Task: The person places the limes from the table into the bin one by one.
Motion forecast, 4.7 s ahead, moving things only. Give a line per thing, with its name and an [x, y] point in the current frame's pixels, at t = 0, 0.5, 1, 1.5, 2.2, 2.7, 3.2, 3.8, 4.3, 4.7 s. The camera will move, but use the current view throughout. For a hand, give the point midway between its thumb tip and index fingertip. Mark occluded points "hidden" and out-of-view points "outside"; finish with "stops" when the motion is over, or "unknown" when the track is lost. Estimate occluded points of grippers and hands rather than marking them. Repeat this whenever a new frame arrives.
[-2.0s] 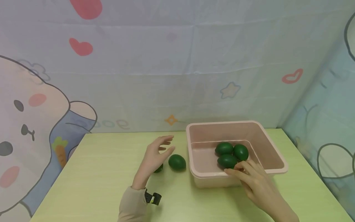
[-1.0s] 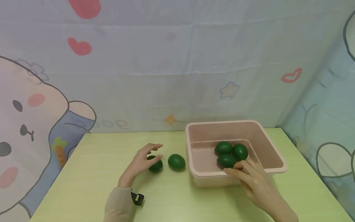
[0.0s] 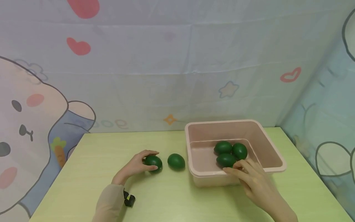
green lime: [153, 163] [153, 163] [153, 164] [153, 163] [151, 160] [152, 159] [150, 155] [151, 152] [153, 147] [156, 145]
left hand: [158, 157] [157, 159] [157, 160] [157, 159] [156, 156] [156, 155] [154, 152] [155, 149] [157, 144] [160, 143]

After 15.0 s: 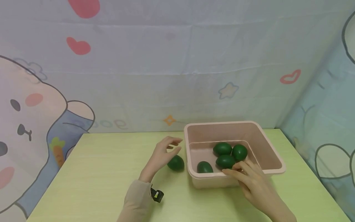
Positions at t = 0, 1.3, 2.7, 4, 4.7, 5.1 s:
green lime: [176, 163] [176, 163] [174, 162] [167, 154] [168, 148] [169, 142]
left hand: [180, 141] [177, 153] [176, 157] [169, 150] [170, 144] [170, 139]

